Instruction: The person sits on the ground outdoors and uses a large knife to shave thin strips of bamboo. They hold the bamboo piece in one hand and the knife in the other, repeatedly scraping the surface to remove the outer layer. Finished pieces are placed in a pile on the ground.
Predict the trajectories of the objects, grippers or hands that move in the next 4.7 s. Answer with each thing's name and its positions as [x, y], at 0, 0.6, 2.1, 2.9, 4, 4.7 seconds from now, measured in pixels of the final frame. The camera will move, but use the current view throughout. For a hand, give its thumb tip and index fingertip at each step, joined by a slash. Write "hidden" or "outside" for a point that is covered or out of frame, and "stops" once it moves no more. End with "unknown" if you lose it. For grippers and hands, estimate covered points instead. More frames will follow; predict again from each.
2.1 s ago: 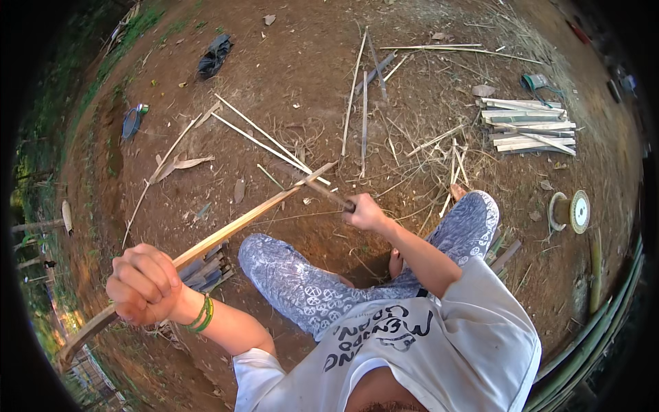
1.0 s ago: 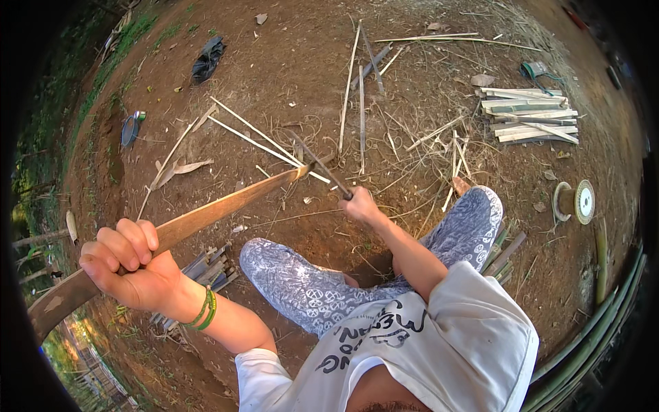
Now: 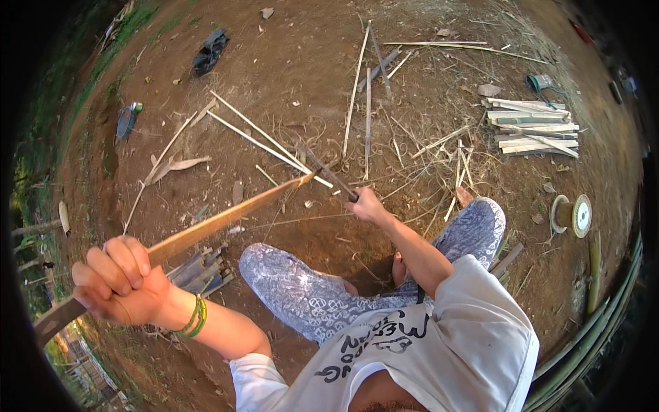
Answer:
large knife with wooden handle: [332, 177] [351, 179] [305, 185] [346, 183] [326, 245] [326, 245]
wide bamboo slat: [204, 229] [182, 181] [178, 202] [179, 192] [194, 274] [173, 270]
left hand: [74, 288]/[105, 289] [48, 221]/[79, 207] [54, 295]/[90, 248] [56, 281]/[93, 239] [198, 304]/[205, 309] [295, 292]/[273, 309]
right hand: [350, 202]/[355, 203] [350, 200]/[354, 204] [307, 219]/[313, 220] [344, 203]/[345, 208] [264, 257]/[250, 243] [203, 263]/[193, 260]

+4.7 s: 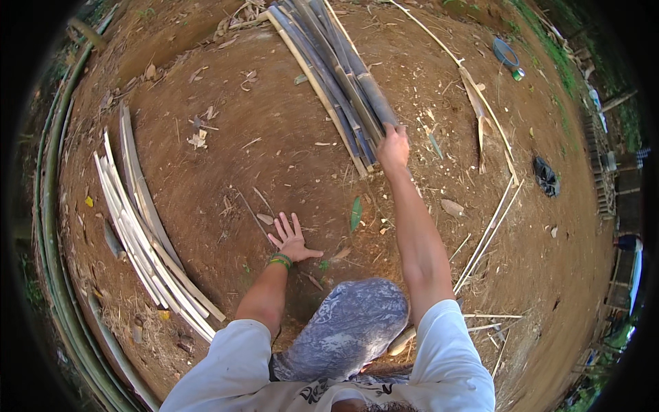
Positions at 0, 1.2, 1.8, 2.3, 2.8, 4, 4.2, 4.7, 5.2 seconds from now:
narrow dark bamboo slat: hidden hidden hidden hidden [157, 256] [304, 111] [335, 110] [329, 97] [329, 97]
pale bamboo slat: [175, 270] [175, 270] [175, 270] [175, 270] [175, 270] [175, 270] [175, 270] [175, 270] [172, 239]
left hand: [324, 256]/[290, 213] [276, 251]/[255, 236] [339, 177]/[322, 146] [183, 266]/[157, 276] [171, 271]/[163, 273] [308, 161]/[295, 148] [308, 215]/[292, 192] [304, 222]/[294, 202] [208, 260]/[188, 253]
right hand: [382, 138]/[387, 123] [352, 252]/[364, 234] [355, 256]/[367, 238] [360, 253]/[370, 236] [361, 253]/[371, 236] [342, 229]/[350, 219] [365, 189]/[372, 182] [343, 219]/[356, 205] [338, 236]/[354, 220]

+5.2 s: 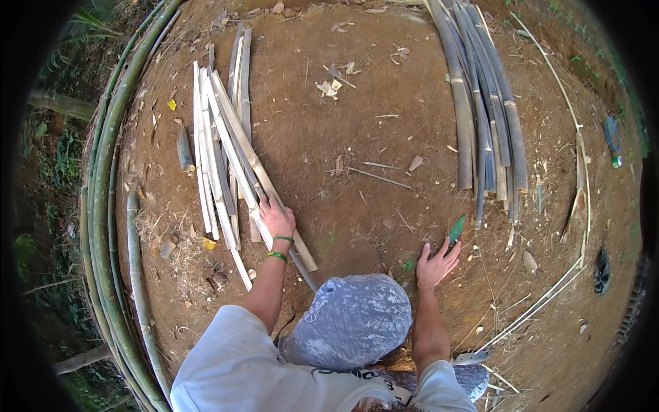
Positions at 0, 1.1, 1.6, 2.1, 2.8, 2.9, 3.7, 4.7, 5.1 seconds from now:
large knife with wooden handle: [471, 358] [471, 358] [471, 358] [462, 359] outside outside hidden hidden hidden
pale bamboo slat: [259, 173] [559, 235] [529, 353] outside hidden hidden hidden hidden hidden
left hand: [287, 210]/[269, 194] [514, 251]/[521, 222] [473, 341]/[485, 317] outside/[475, 393] unknown
right hand: [430, 245]/[451, 237] [450, 285]/[451, 281] [446, 336]/[454, 328] [438, 345]/[445, 354] outside outside unknown

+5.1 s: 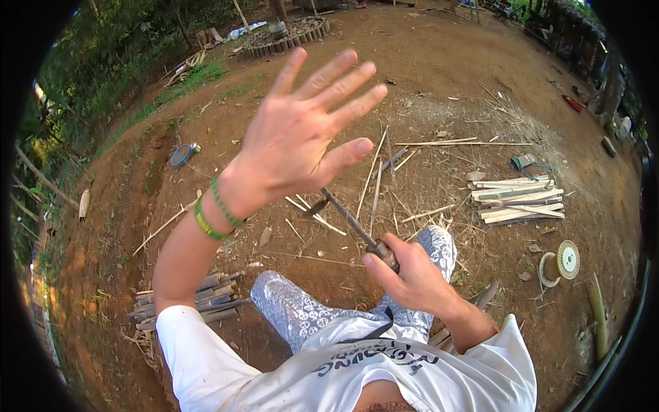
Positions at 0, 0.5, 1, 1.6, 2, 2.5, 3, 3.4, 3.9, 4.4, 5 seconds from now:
large knife with wooden handle: [351, 221] [296, 196] [286, 184] [307, 189] [317, 185] [316, 190] [292, 202] [327, 202] [356, 254] [316, 219] [279, 236]
pale bamboo slat: [316, 208] [315, 189] [316, 193] [321, 192] [303, 187] [301, 188] [298, 188] [289, 189] [274, 191] [256, 205] [302, 226]
left hand: [376, 147]/[382, 84] [291, 183]/[277, 187] [252, 163]/[265, 179] [266, 164]/[278, 179] [268, 164]/[280, 179] [240, 172]/[260, 185] [226, 177]/[247, 192] [205, 179]/[230, 194] [184, 181]/[207, 193] [160, 200]/[194, 211] [221, 249]/[258, 256]
right hand: [367, 261]/[382, 262] [337, 246]/[354, 248] [332, 249]/[347, 248] [338, 250]/[351, 253] [339, 246]/[350, 256] [331, 240]/[343, 249] [325, 248]/[334, 251] [328, 238]/[335, 239] [350, 254]/[358, 264] [332, 260]/[338, 256] [326, 283]/[330, 279]

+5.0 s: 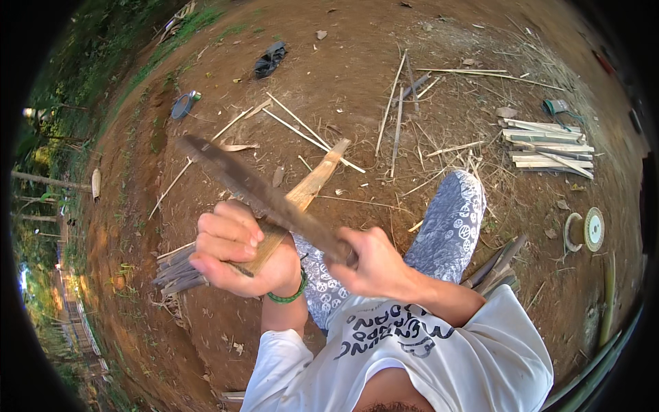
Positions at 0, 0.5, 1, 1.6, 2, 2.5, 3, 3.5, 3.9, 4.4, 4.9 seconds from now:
large knife with wooden handle: [273, 204] [317, 177] [310, 182] [319, 178] [331, 167] [308, 184] [354, 181] [344, 182] [360, 195] [385, 218] [386, 223]
pale bamboo slat: [295, 201] [292, 204] [267, 205] [260, 188] [287, 186] [265, 191] [288, 197] [294, 176] [262, 200] [270, 231] [272, 227]
left hand: [187, 261]/[237, 257] [184, 263]/[235, 263] [164, 262]/[206, 265] [155, 222]/[196, 240] [202, 243]/[229, 256] [173, 233]/[210, 248] [192, 274]/[205, 224] [174, 210]/[211, 200] [166, 230]/[205, 235] [172, 243]/[209, 250] [173, 217]/[206, 232]
right hand: [339, 256]/[343, 249] [348, 229]/[354, 227] [341, 225]/[348, 222] [346, 220]/[354, 220] [352, 210]/[357, 209] [346, 209]/[352, 207] [358, 198]/[362, 197] [359, 225]/[365, 225] [349, 239]/[358, 246] [359, 258]/[366, 267] [361, 264]/[366, 273]

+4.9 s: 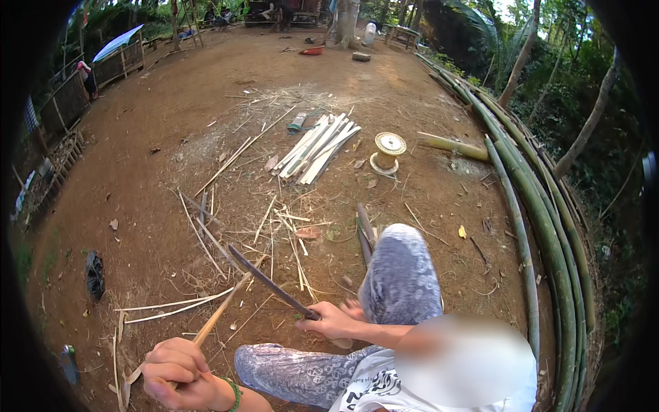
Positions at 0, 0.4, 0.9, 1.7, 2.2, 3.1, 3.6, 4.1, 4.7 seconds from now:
large knife with wooden handle: [276, 287] [259, 269] [273, 278] [256, 324] [265, 298] [252, 315] [254, 323] [254, 351] [247, 316]
pale bamboo slat: [214, 317] [237, 313] [264, 283] [282, 264] [266, 266] [259, 312] [254, 319] [241, 331] [230, 331]
left hand: [147, 378]/[182, 377] [161, 411]/[197, 395] [224, 366]/[251, 363] [328, 353]/[325, 352] [322, 358]/[318, 360] outside/[311, 408] outside outside outside
right hand: [297, 324]/[310, 328] [302, 321]/[316, 325] [304, 310]/[319, 313] [306, 326]/[309, 323] [297, 310]/[297, 309] [303, 331]/[306, 327] [298, 328]/[299, 325] [296, 332]/[294, 330] [291, 323]/[291, 322]

